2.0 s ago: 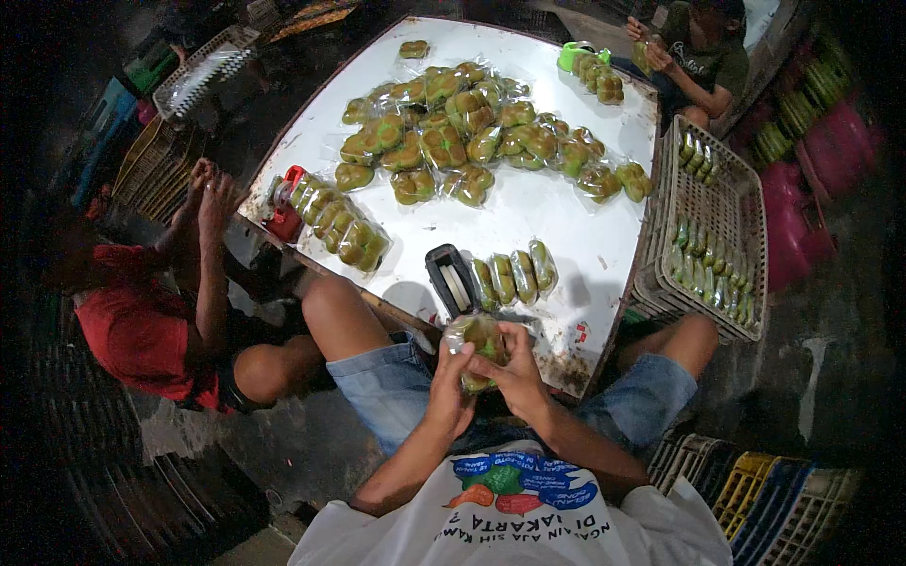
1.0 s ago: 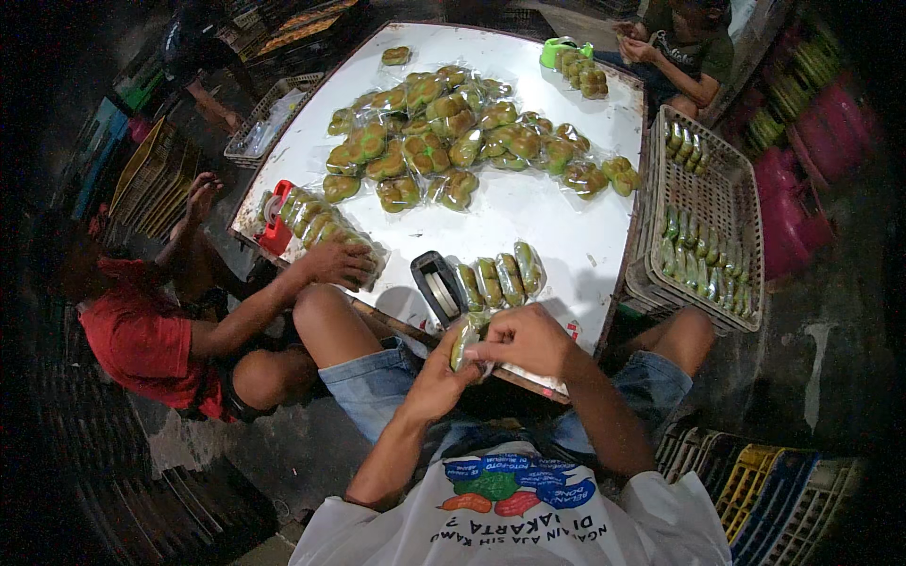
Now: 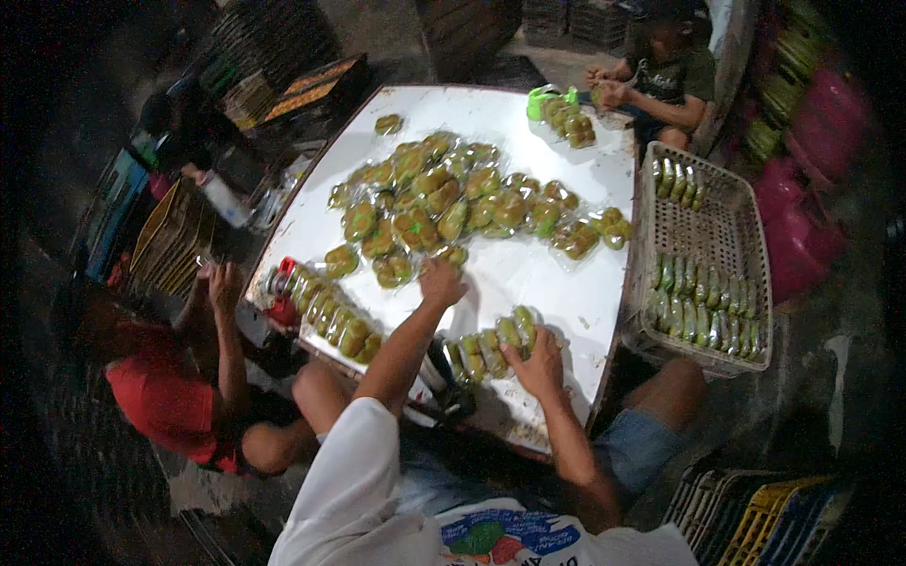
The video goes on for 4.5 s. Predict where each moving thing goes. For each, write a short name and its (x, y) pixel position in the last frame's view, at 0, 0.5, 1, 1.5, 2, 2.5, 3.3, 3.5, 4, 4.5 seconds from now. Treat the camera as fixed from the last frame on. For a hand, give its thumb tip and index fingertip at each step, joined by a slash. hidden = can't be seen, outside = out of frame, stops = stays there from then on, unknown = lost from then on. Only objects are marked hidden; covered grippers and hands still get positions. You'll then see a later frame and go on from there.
plastic-wrapped green bun: (447, 259) (512, 338) (491, 444) (472, 442) (472, 437) (466, 444) (441, 428) (420, 414) (439, 410) (454, 410)
left hand: (468, 280)/(443, 262) (495, 373)/(489, 324) (465, 440)/(478, 421) (461, 412)/(472, 402) (455, 402)/(448, 376) (469, 420)/(467, 415) (427, 424)/(437, 412) (414, 414)/(415, 394) (460, 432)/(449, 389) (472, 433)/(460, 391)
right hand: (505, 346)/(536, 327) (516, 335)/(517, 324) (500, 406)/(504, 405) (498, 401)/(506, 399) (485, 412)/(475, 404) (478, 410)/(483, 403) (449, 411)/(462, 401) (453, 391)/(461, 394) (452, 427)/(470, 430) (481, 484)/(482, 469)

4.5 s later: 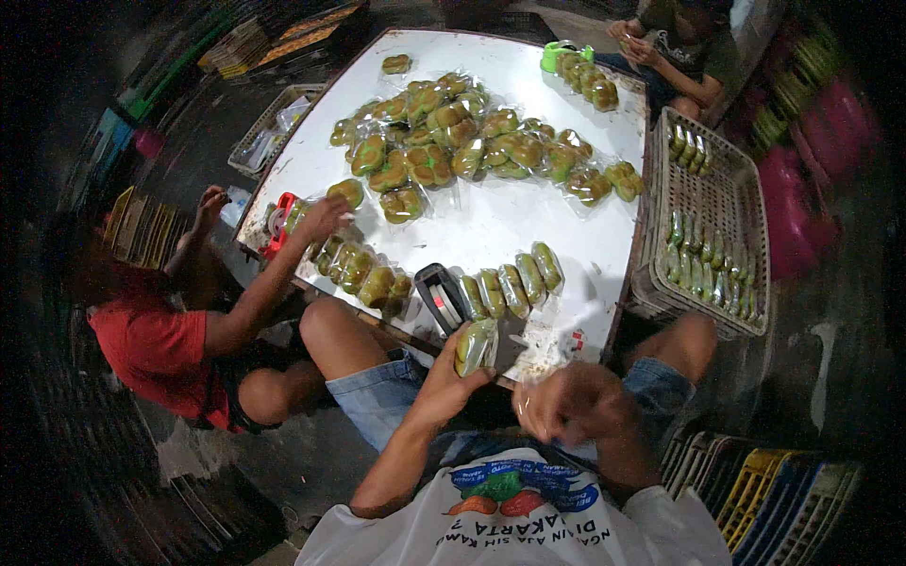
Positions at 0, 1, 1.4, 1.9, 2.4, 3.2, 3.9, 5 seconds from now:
plastic-wrapped green bun: (476, 347) (468, 355) (463, 354) (470, 365) (476, 369) (414, 356) (429, 344) (492, 370)
left hand: (493, 373)/(477, 329) (480, 381)/(470, 339) (478, 379)/(456, 332) (483, 391)/(468, 340) (467, 390)/(471, 354) (389, 354)/(403, 345) (430, 361)/(421, 327) (457, 345)/(480, 342)
right hand: (529, 421)/(524, 407) (522, 366)/(514, 371) (487, 369)/(487, 375) (485, 371)/(493, 370) (508, 372)/(534, 316) (478, 334)/(485, 336) (484, 365)/(491, 368) (502, 380)/(502, 328)

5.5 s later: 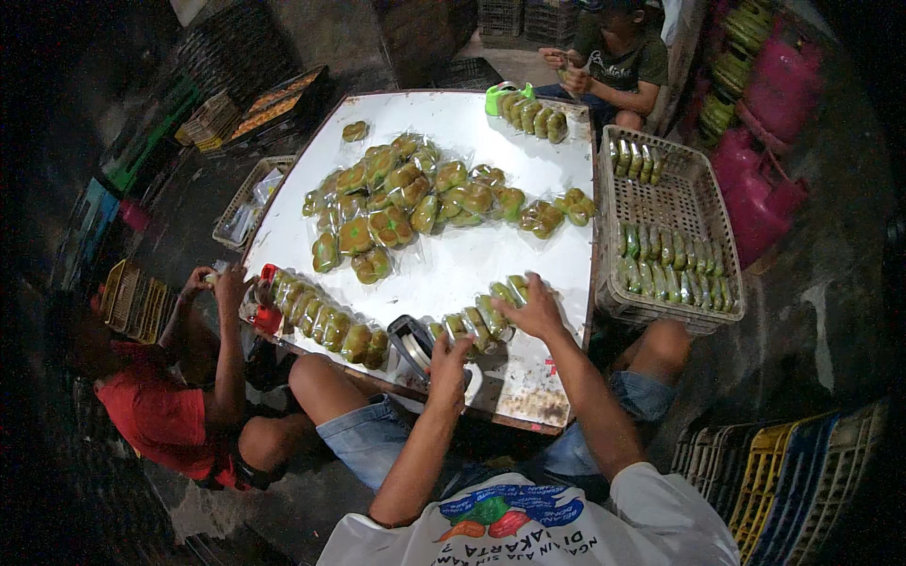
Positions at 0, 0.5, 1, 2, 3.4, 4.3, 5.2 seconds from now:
short row of wrapped green buns: (488, 314) (494, 305) (658, 155) (648, 212) stops
plastic-wrapped green bun: (541, 218) (541, 218) (541, 218) (549, 222) (477, 446) (468, 404) (457, 416)
left hand: (470, 338)/(456, 330) (505, 327)/(462, 305) (651, 168)/(618, 140) (472, 405)/(468, 386) (447, 421)/(469, 374) (445, 375)/(445, 353) (439, 387)/(440, 391)
right hand: (496, 306)/(528, 273) (500, 312)/(525, 263) (667, 150)/(693, 146) (529, 248)/(540, 219) (482, 404)/(493, 404) (477, 386)/(480, 353) (458, 395)/(474, 395)

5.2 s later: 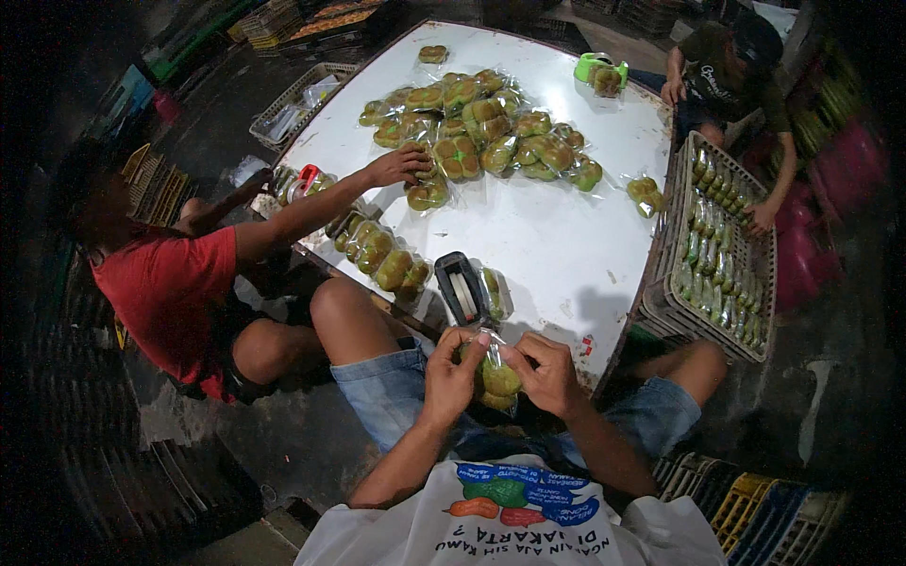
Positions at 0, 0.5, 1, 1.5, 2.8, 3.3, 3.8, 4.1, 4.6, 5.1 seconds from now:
plastic-wrapped green bun: (497, 375) (495, 391) (467, 383) (461, 347) (533, 270) (512, 286) stops
long row of wrapped green buns: (375, 250) (375, 250) (375, 250) (375, 250) (375, 250) (369, 248) (388, 254) (387, 234) (737, 160) (749, 248)
left hand: (486, 339)/(483, 344) (489, 351)/(484, 348) (469, 354)/(454, 351) (468, 344)/(457, 325) (399, 305)/(398, 278) (343, 232)/(339, 223) (380, 244)/(352, 213) (369, 220)/(356, 204) (714, 137)/(671, 115) (749, 247)/(728, 233)
right hand: (504, 352)/(519, 356) (504, 355)/(509, 352) (478, 385)/(483, 346) (485, 323)/(488, 322) (530, 283)/(548, 265) (412, 301)/(415, 290) (408, 279)/(420, 277) (402, 251)/(407, 237) (745, 178)/(771, 176) (762, 254)/(776, 256)

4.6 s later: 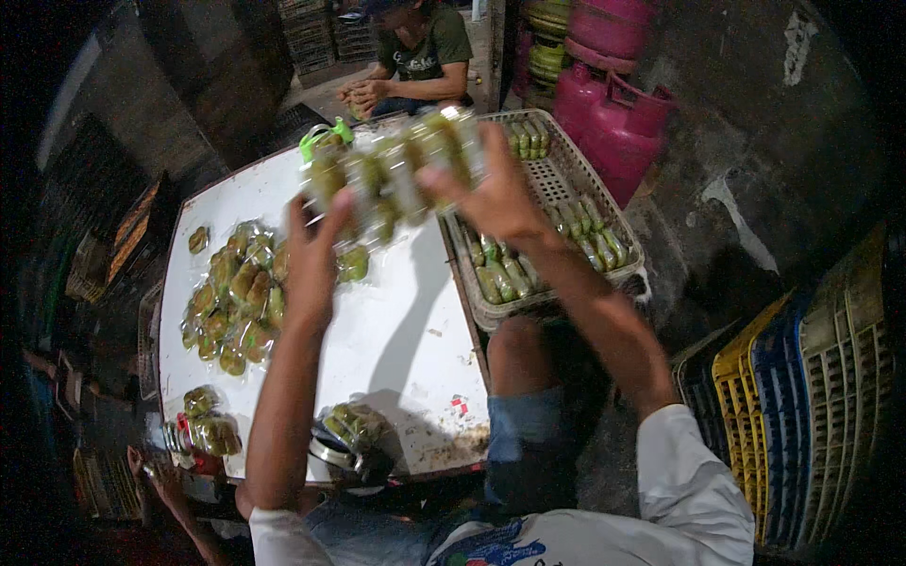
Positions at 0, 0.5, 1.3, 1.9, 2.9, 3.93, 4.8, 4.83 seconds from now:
long row of wrapped green buns: (394, 173) (538, 180) (500, 197) stops
pile of wrapped green buns: (243, 294) (243, 294) (243, 294) (243, 294) (243, 294) (243, 294) (268, 294) (271, 291)
left hand: (336, 195)/(315, 194) (531, 186)/(507, 189) (498, 277)/(484, 241) (496, 276)/(484, 242) (495, 278)/(485, 242) (400, 267)/(365, 243) (243, 279)/(234, 283) (249, 275)/(238, 280)
right hand: (418, 179)/(464, 128) (560, 167)/(578, 153) (523, 180)/(531, 178) (502, 176)/(514, 171) (482, 167)/(496, 162) (427, 255)/(438, 213) (429, 284)/(442, 239) (429, 283)/(443, 239)

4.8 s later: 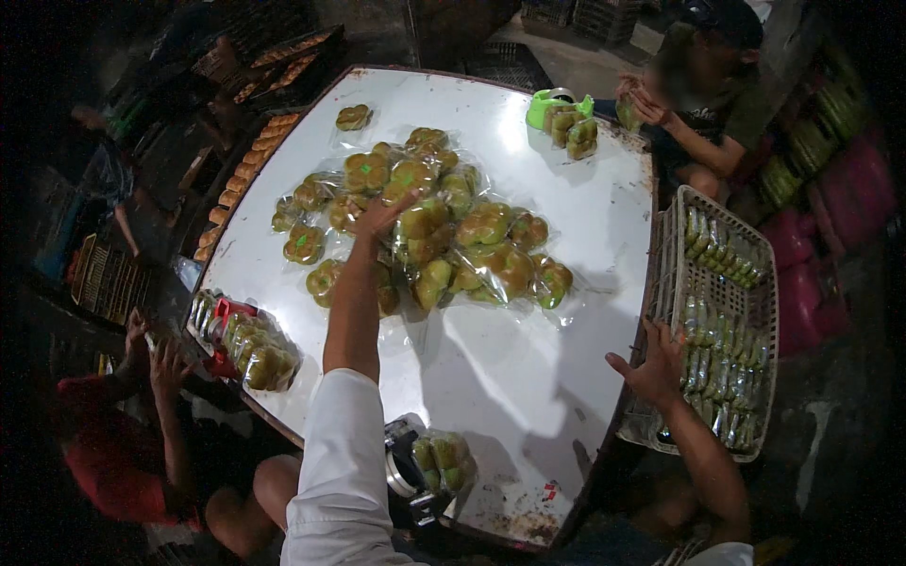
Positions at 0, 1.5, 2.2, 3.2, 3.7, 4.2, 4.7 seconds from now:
pile of wrapped green buns: (425, 226) (434, 344) stops
plastic-wrapped green bun: hidden (487, 535) outside outside outside outside outside
left hand: (412, 194)/(389, 184) (466, 537)/(434, 493) outside/(467, 525) (425, 546)/(462, 532) outside/(459, 551) (460, 559)/(457, 551) (422, 547)/(416, 547)
right hand: (613, 356)/(650, 320) (513, 511)/(503, 487) (510, 535)/(524, 513) (505, 528)/(512, 511) (492, 555)/(464, 548) (472, 545)/(475, 533) (440, 556)/(442, 541)

